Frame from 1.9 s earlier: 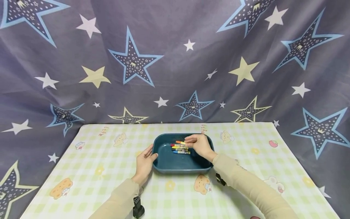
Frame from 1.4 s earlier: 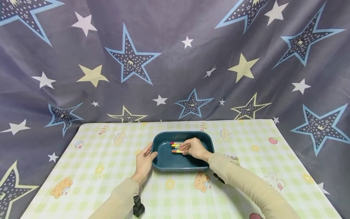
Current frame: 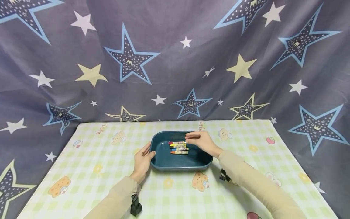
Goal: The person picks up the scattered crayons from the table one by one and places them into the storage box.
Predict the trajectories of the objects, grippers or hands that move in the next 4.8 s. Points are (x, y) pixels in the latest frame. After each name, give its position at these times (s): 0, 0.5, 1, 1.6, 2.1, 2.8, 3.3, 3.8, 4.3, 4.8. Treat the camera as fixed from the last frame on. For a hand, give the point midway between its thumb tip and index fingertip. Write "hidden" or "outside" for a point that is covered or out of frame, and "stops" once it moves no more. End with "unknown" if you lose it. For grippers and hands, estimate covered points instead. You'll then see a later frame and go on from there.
blue crayon: (227, 156) (227, 156) (227, 156) (227, 156) (228, 147) (203, 134) (183, 140) (179, 146) (178, 151) (178, 156)
right hand: (182, 137) (213, 138) (222, 152) (221, 154) (224, 147) (199, 133) (179, 139) (175, 146) (174, 150) (174, 151)

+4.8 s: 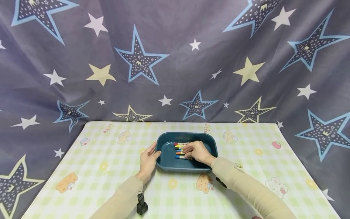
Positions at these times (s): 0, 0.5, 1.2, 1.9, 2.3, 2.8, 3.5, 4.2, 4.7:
green crayon: (233, 164) (233, 164) (233, 164) (233, 164) (232, 163) (232, 162) (229, 143) (191, 143) (184, 149)
right hand: (179, 152) (177, 148) (206, 138) (227, 157) (226, 159) (226, 160) (223, 142) (187, 141) (179, 148)

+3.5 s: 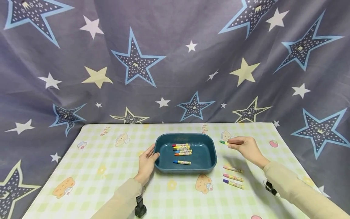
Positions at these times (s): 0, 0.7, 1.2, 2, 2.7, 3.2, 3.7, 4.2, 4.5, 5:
green crayon: (227, 144) (189, 144) (183, 150) (183, 156) stops
right hand: (222, 142) (186, 142) (178, 149) (177, 154) (177, 148) (186, 143) (207, 142) (224, 160) (227, 165) (225, 167)

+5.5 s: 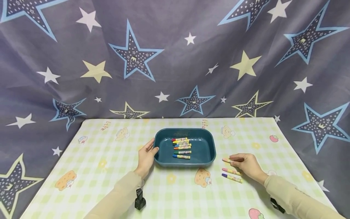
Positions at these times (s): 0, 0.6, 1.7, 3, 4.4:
peach crayon: (231, 162) (228, 147) (182, 145) (183, 150) (183, 150)
right hand: (224, 159) (221, 145) (177, 144) (177, 140) (222, 167)

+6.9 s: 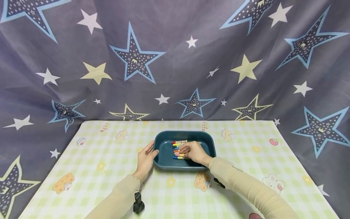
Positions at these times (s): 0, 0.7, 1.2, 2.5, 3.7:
purple crayon: (232, 181) (232, 181) (232, 181) (231, 181) (203, 160)
right hand: (176, 153) (176, 149) (190, 144) (225, 180) (200, 158)

